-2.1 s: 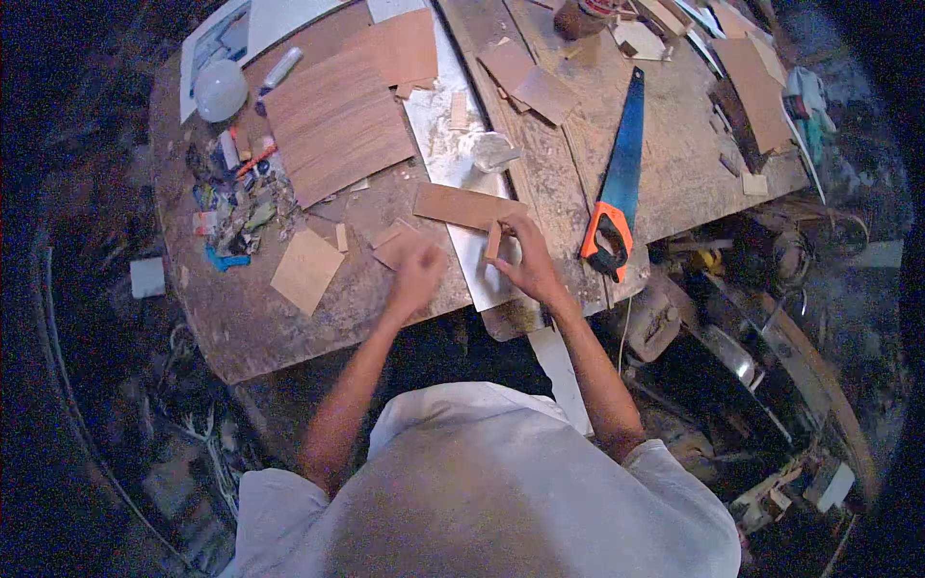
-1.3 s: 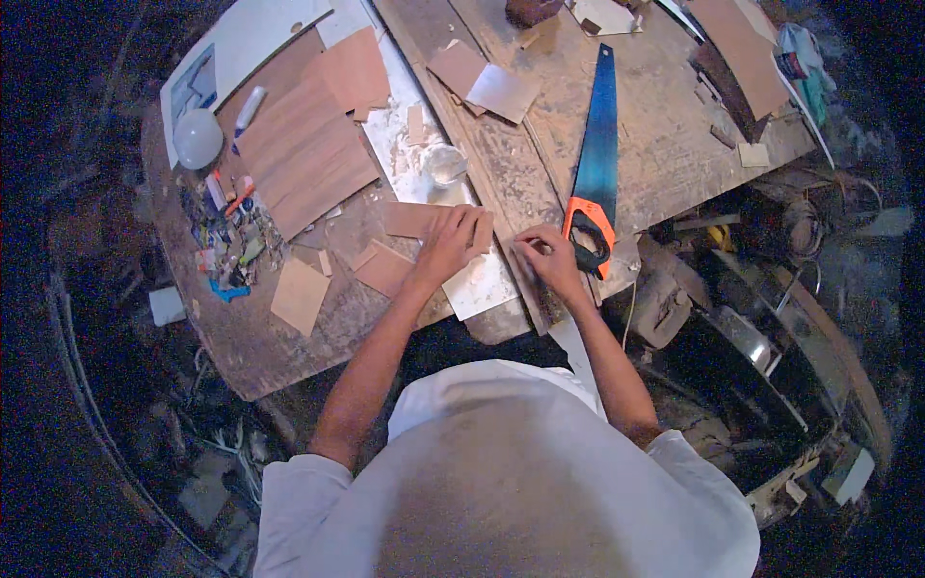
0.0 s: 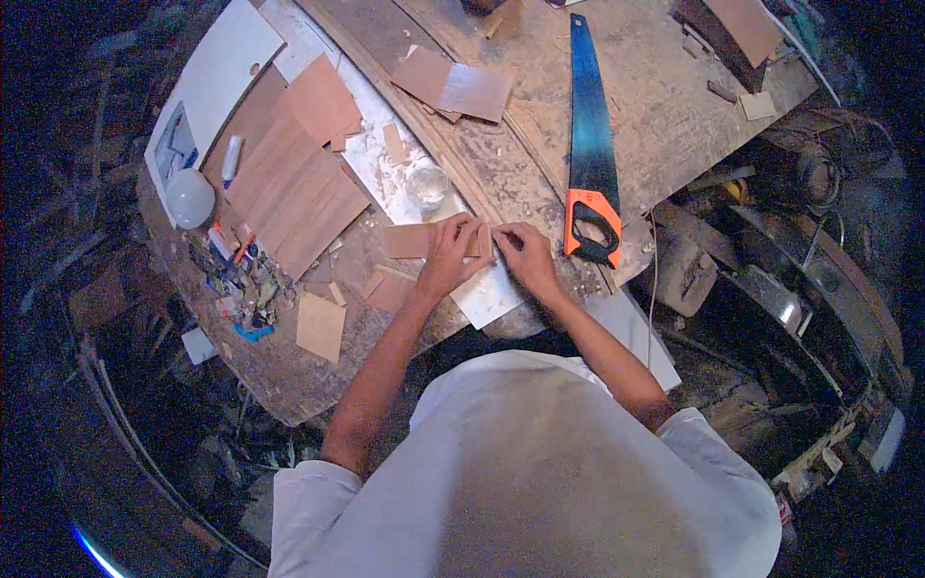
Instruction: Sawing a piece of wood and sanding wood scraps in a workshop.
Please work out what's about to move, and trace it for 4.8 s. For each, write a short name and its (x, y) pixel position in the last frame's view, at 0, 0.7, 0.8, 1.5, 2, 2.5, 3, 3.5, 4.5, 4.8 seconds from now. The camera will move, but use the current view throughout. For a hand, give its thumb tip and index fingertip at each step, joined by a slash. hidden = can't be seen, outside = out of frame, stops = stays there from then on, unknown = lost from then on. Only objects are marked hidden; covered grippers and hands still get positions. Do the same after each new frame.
hand saw with orange handle: (593, 159) (593, 159) (593, 159) (593, 159) (590, 161) (596, 159) (624, 252) (580, 390) (567, 371) (564, 369)
long rectangular plywood strip: (437, 240) (437, 242) (436, 241) (457, 232) (467, 237) (461, 228) (441, 208) (474, 210) (462, 217) (458, 220)
small narrow wood block: (478, 240) (480, 240) (480, 240) (492, 218) hidden hidden hidden hidden hidden hidden
left hand: (488, 260)/(481, 219) (486, 262)/(481, 220) (483, 260)/(482, 218) (510, 232)/(503, 194) (504, 209)/(503, 194) (500, 191)/(483, 186) (452, 170)/(442, 169) (497, 192)/(490, 184) (495, 195)/(487, 190) (503, 193)/(482, 190)
right hand: (500, 237)/(500, 229) (497, 241)/(500, 229) (492, 243)/(497, 232) (511, 215)/(514, 210) (560, 235)/(583, 206) (577, 232)/(599, 186) (629, 346)/(646, 314) (580, 443)/(596, 428) (572, 420)/(587, 399) (568, 419)/(585, 400)

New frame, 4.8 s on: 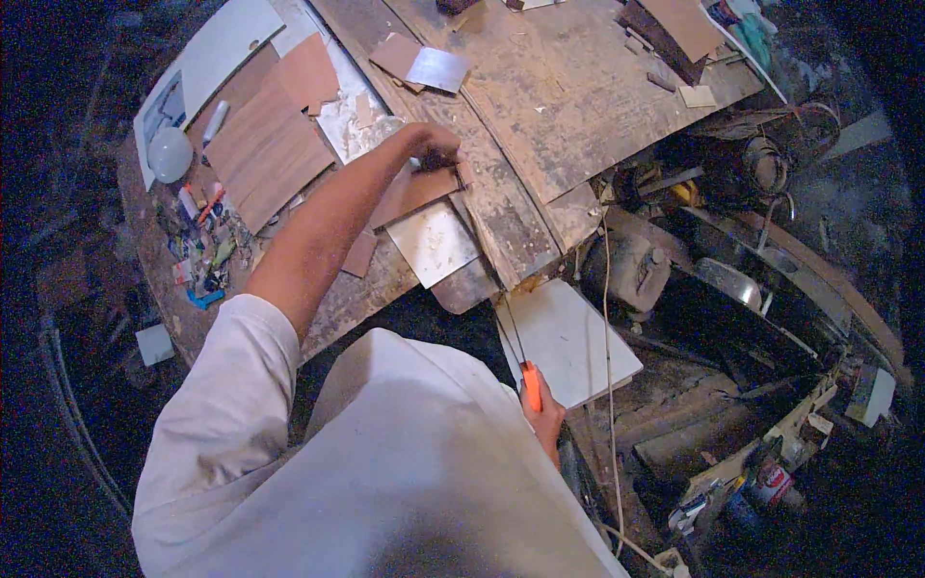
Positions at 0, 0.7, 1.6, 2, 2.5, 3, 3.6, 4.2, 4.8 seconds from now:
hand saw with orange handle: (517, 335) (513, 341) (511, 341) (509, 344) (506, 341) (507, 345) (506, 350) (508, 349) (534, 309)
left hand: (458, 166)/(439, 163) (464, 163)/(458, 163) (461, 170)/(464, 165) (461, 168)/(462, 166) (463, 167)/(459, 164) (459, 162)/(460, 163) (462, 167)/(463, 165) (462, 159)/(465, 156) (417, 197)/(418, 192)
right hand: (525, 390)/(542, 366) (522, 399)/(538, 372) (518, 404)/(531, 375) (518, 407)/(531, 378) (511, 400)/(527, 377) (515, 400)/(530, 377) (510, 399)/(528, 376) (511, 404)/(526, 382) (526, 377)/(541, 363)

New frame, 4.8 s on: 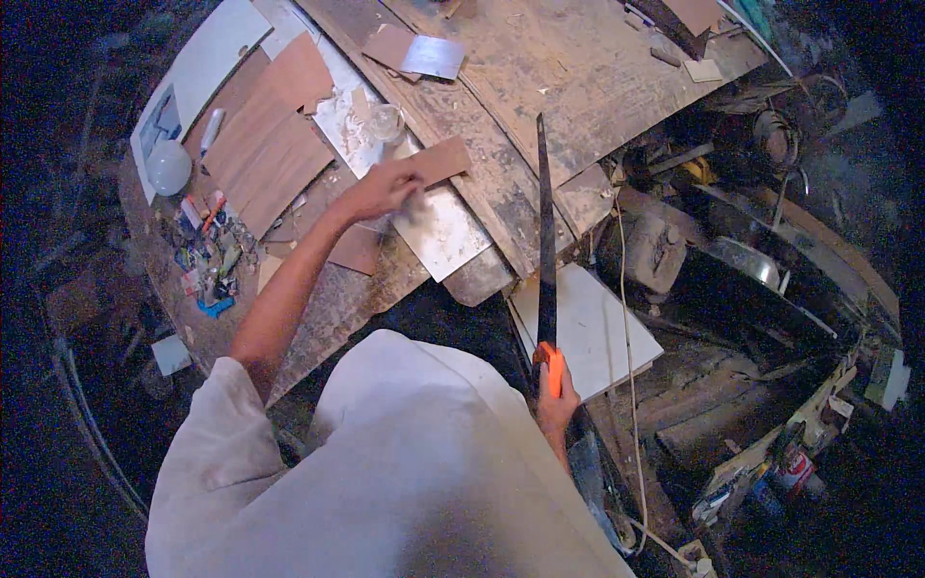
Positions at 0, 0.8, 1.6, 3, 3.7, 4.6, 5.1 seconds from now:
hand saw with orange handle: (548, 296) (543, 269) (487, 230) (477, 229) (476, 235) (556, 403) (545, 360)
long rectangular plywood strip: (423, 169) (437, 185) (432, 185) (431, 179) (430, 175) (513, 215) (540, 225)
left hand: (418, 189)/(419, 184) (457, 205)/(468, 170) (453, 203)/(472, 181) (454, 194)/(471, 179) (455, 188)/(472, 175) (516, 235)/(543, 218) (536, 250)/(566, 242)
right hand: (543, 368)/(558, 353) (525, 336)/(548, 319) (480, 294)/(499, 273) (474, 269)/(491, 249) (468, 275)/(485, 256) (506, 449)/(526, 443) (504, 403)/(521, 393)

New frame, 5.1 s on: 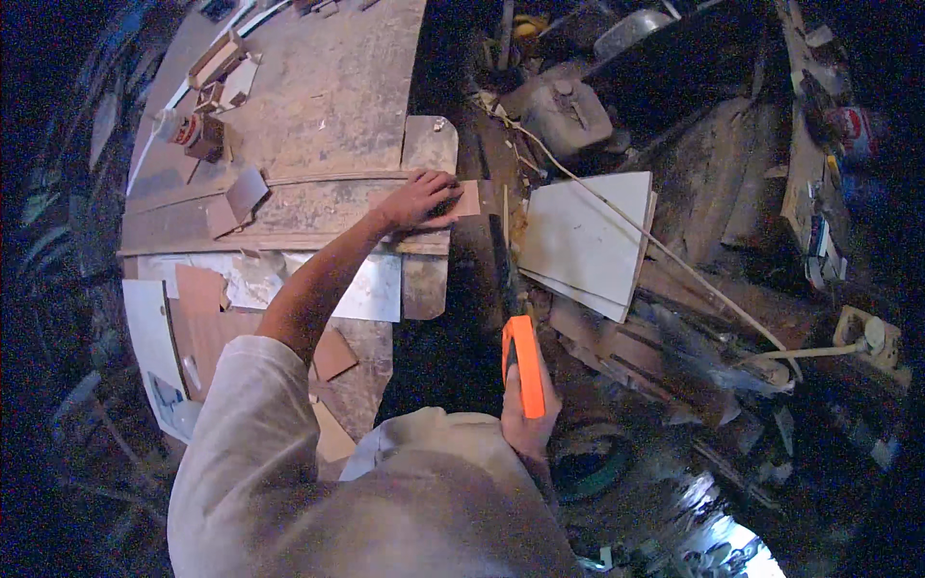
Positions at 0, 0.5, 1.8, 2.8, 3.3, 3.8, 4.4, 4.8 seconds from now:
hand saw with orange handle: (516, 296) (486, 316) (452, 277) (448, 324) (447, 344) (452, 279) (451, 283) (458, 238)
long rectangular plywood strip: (429, 201) (414, 198) (413, 192) (411, 191) (412, 193) (409, 191) (411, 191) (417, 192)
left hand: (450, 219)/(461, 188) (432, 218)/(448, 186) (437, 208)/(452, 176) (434, 210)/(448, 182) (435, 211)/(450, 183) (433, 209)/(450, 180) (433, 207)/(444, 182) (439, 209)/(453, 182)
right hand: (514, 367)/(526, 344) (476, 384)/(497, 358) (444, 335)/(465, 302) (442, 388)/(460, 355) (440, 405)/(457, 377) (443, 336)/(457, 308) (442, 333)/(463, 303) (449, 283)/(467, 251)

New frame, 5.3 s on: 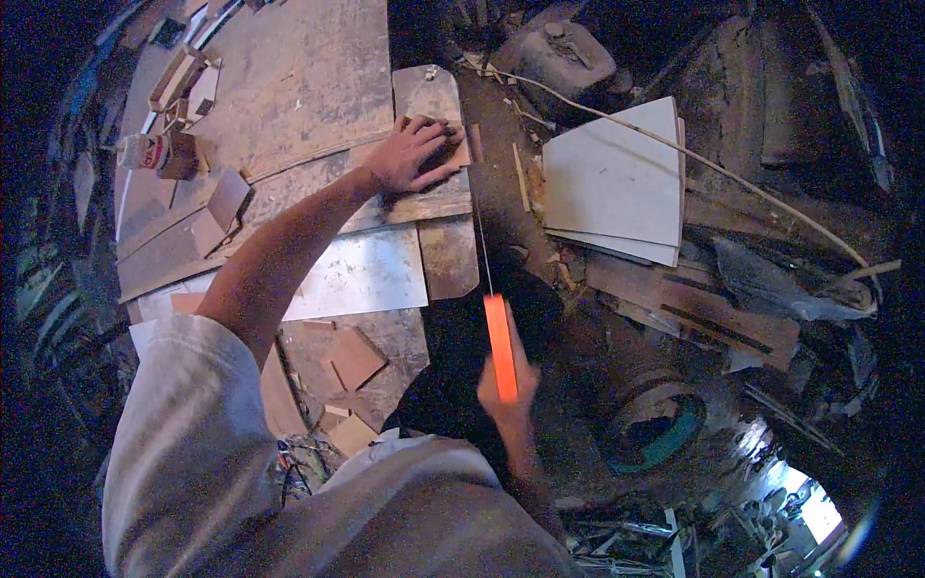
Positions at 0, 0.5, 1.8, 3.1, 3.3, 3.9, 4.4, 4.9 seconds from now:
hand saw with orange handle: (490, 282) (495, 326) (501, 330) (509, 318) (486, 175) (481, 154) (484, 176) (482, 196)
right hand: (494, 350)/(508, 310) (495, 379)/(508, 342) (495, 382)/(509, 347) (503, 365)/(523, 316) (487, 228)/(490, 202) (476, 212)/(487, 169) (481, 235)/(495, 188) (476, 272)/(501, 209)

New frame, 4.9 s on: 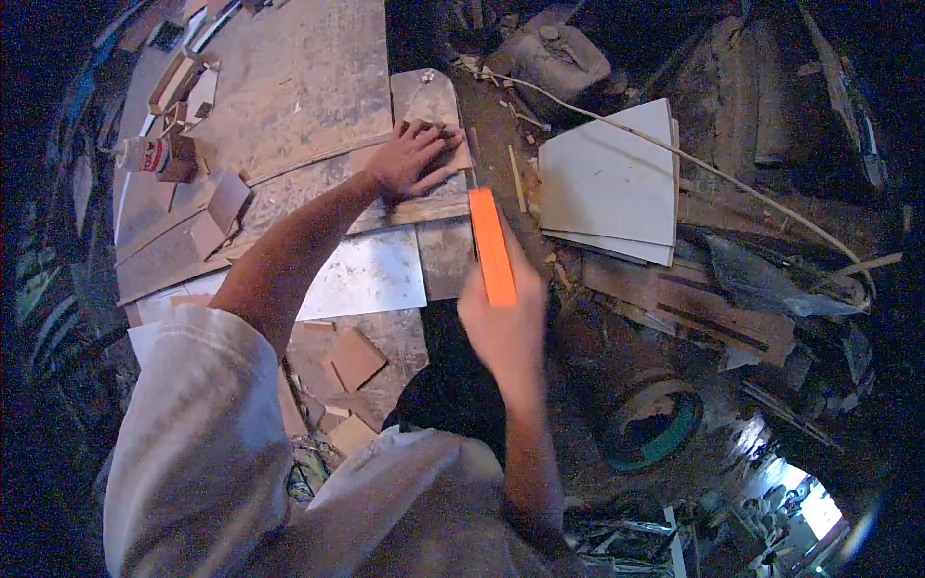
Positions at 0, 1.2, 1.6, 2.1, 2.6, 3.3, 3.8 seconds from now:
hand saw with orange handle: (481, 199) (501, 276) (498, 343) (483, 214) (488, 272) (487, 219) (485, 214)
right hand: (476, 273)/(500, 211) (505, 368)/(519, 303) (491, 425)/(504, 382) (481, 270)/(499, 223) (491, 338)/(503, 301) (483, 268)/(500, 229) (483, 265)/(492, 233)

